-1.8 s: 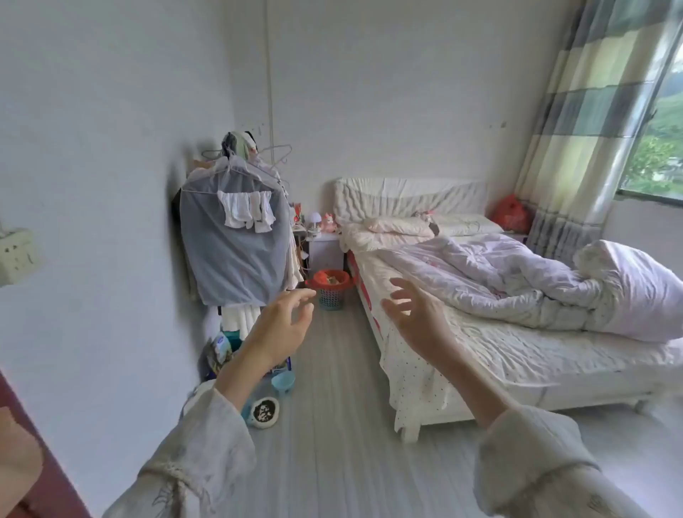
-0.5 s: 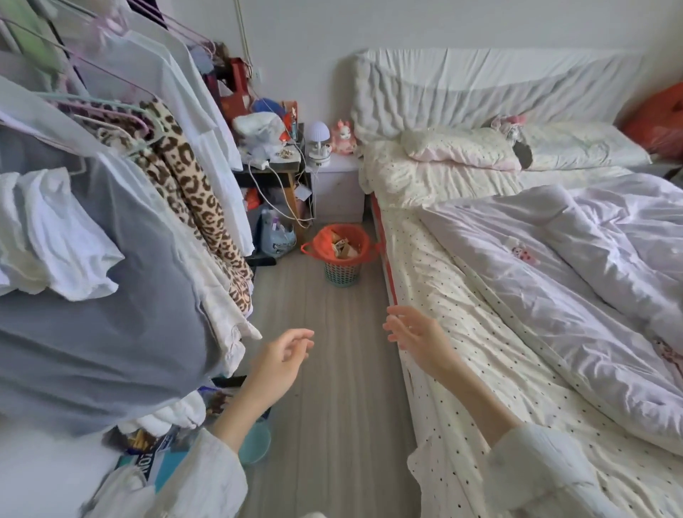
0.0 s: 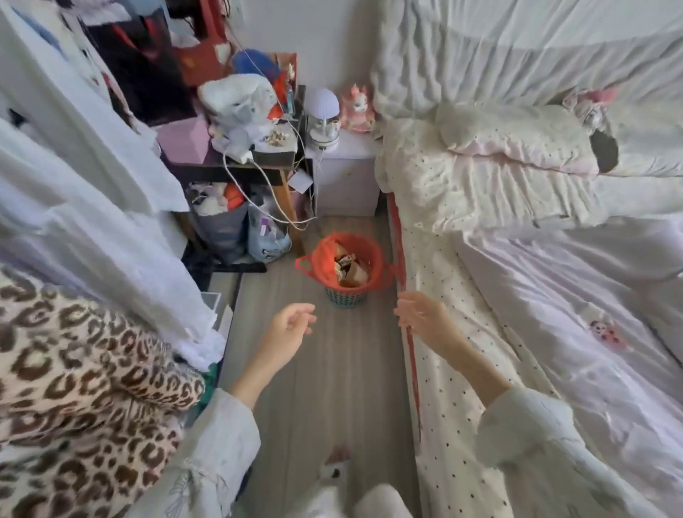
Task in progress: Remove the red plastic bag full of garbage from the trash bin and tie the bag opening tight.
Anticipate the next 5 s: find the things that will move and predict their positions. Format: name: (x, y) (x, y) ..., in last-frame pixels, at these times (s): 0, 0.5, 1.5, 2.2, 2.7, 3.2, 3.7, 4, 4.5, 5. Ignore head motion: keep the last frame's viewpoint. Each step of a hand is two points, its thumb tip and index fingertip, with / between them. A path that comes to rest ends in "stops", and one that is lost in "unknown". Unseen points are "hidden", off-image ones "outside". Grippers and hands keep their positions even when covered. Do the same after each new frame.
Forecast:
red plastic garbage bag: (348, 263) (348, 263) (347, 261) (347, 266) (345, 259) (348, 244) (348, 232) (345, 220) (342, 200) (323, 209)
left hand: (304, 314)/(315, 309) (307, 252)/(312, 253) (322, 280)/(320, 277) (319, 273)/(312, 280) (313, 266)/(316, 263) (321, 235)/(324, 233) (333, 213)/(334, 215) (335, 193)/(338, 194) (328, 154)/(332, 157) (302, 157)/(302, 167)
right hand: (400, 303)/(395, 296) (364, 235)/(364, 233) (353, 303)/(348, 290) (386, 269)/(386, 280) (385, 267)/(381, 268) (377, 229)/(373, 232) (375, 215)/(374, 217) (374, 207)/(371, 202) (366, 172)/(364, 170) (352, 186)/(350, 172)

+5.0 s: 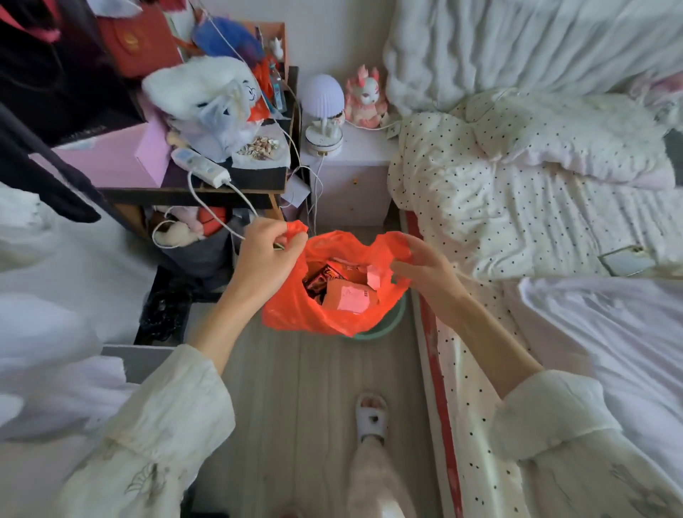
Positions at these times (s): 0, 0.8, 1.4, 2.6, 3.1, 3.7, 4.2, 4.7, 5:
red plastic garbage bag: (336, 284) (333, 438) (332, 410) (336, 406) (334, 414) (333, 420) (335, 423) (337, 426) (337, 431)
left hand: (305, 230)/(304, 242) (308, 378)/(312, 381) (322, 365)/(308, 351) (312, 354)/(318, 349) (316, 366)/(312, 369) (304, 381)/(314, 387) (312, 387)/(315, 384) (321, 382)/(322, 395) (335, 399)/(335, 408)
right hand: (390, 271)/(382, 238) (370, 388)/(367, 391) (349, 369)/(359, 347) (366, 369)/(358, 376) (345, 393)/(352, 374) (357, 371)/(356, 384) (348, 383)/(345, 390) (347, 388)/(350, 392) (341, 380)/(339, 398)

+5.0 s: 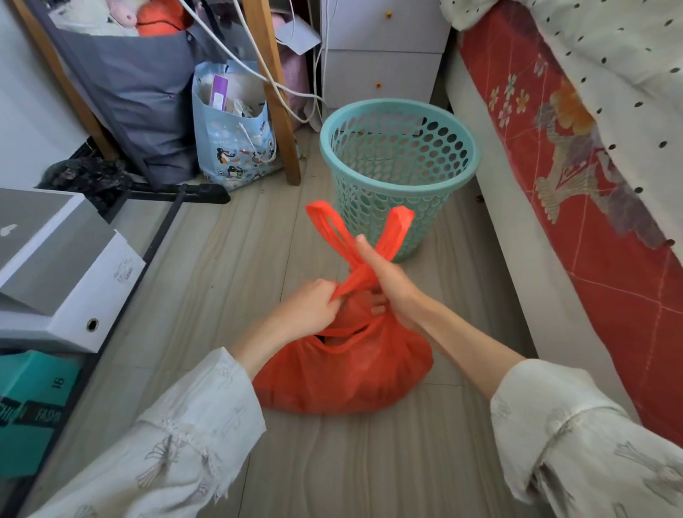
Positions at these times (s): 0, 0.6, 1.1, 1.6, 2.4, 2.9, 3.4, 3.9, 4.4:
red plastic garbage bag: (343, 358) (341, 352) (341, 357) (342, 353) (325, 376) (321, 375) (321, 381) (323, 376) (334, 388)
left hand: (342, 292)/(340, 308) (320, 279)/(322, 287) (331, 254)/(346, 261) (296, 248)/(294, 255) (238, 289)/(253, 295) (269, 335)/(271, 323) (278, 304)/(290, 319) (269, 291)/(279, 308) (304, 311)/(311, 314)
right hand: (357, 234)/(350, 276) (357, 274)/(356, 284) (357, 269)/(346, 267) (411, 229)/(410, 256) (424, 274)/(433, 300) (400, 329)/(395, 335) (367, 281)/(359, 306) (390, 265)/(388, 288) (350, 308)/(339, 324)

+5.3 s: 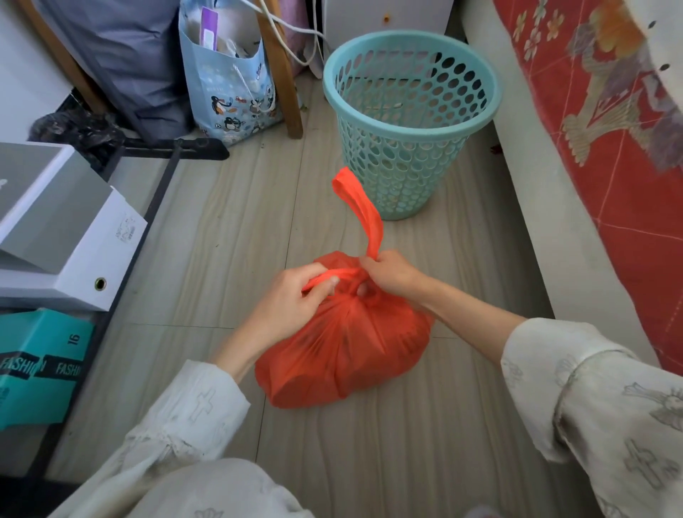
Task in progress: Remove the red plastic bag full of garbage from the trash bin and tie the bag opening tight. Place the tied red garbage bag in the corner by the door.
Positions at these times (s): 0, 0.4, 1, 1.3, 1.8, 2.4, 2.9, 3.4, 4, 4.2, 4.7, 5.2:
red plastic garbage bag: (344, 336) (357, 314) (361, 323) (359, 327) (360, 343) (362, 341) (363, 337) (359, 326) (358, 319) (362, 312) hidden hidden
left hand: (339, 276)/(335, 295) (359, 310)/(324, 318) (362, 300)/(372, 284) (367, 288)/(367, 290) (363, 294)/(365, 295) (360, 291)/(359, 290) (345, 286)/(352, 281) (322, 286)/(327, 284) (317, 337)/(320, 335) (299, 380)/(317, 375) unknown
right hand: (359, 257)/(358, 286) (364, 254)/(367, 271) (375, 300)/(371, 296) (376, 289)/(377, 283) (372, 284)/(365, 275) (370, 282)/(370, 274) (366, 273)/(369, 272) (385, 259)/(393, 255) (380, 298)/(390, 298) (372, 301)/(382, 306) unknown

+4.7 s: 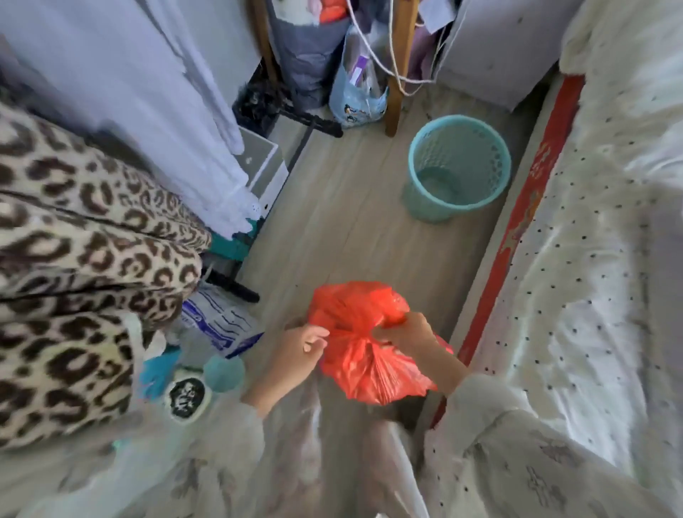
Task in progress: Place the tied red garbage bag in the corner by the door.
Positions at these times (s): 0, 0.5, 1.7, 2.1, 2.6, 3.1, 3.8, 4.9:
red plastic garbage bag: (368, 342) (281, 514) outside hidden outside outside outside outside
left hand: (319, 341)/(327, 336) outside unknown
right hand: (374, 334)/(383, 337) outside unknown

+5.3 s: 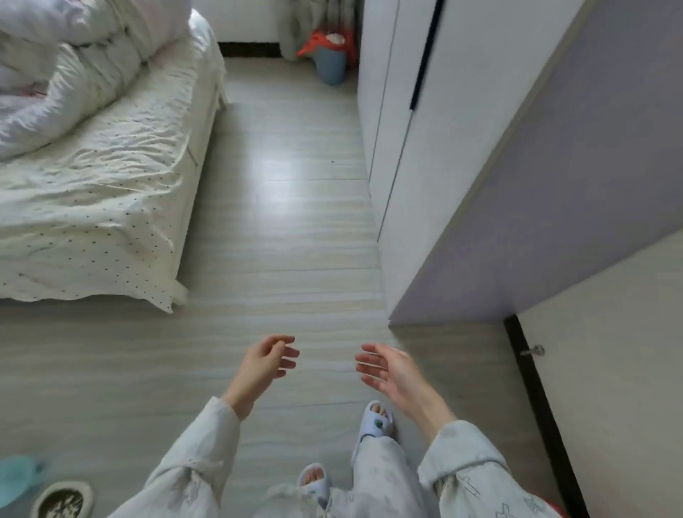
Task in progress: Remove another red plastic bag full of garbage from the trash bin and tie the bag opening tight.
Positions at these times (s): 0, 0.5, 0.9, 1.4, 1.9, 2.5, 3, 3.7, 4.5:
left hand: (282, 344)/(297, 341) (217, 181)/(230, 179) (194, 83)/(204, 82) outside outside outside outside outside outside
right hand: (375, 346)/(363, 350) (299, 163)/(288, 167) (282, 63)/(274, 67) outside outside outside outside outside outside

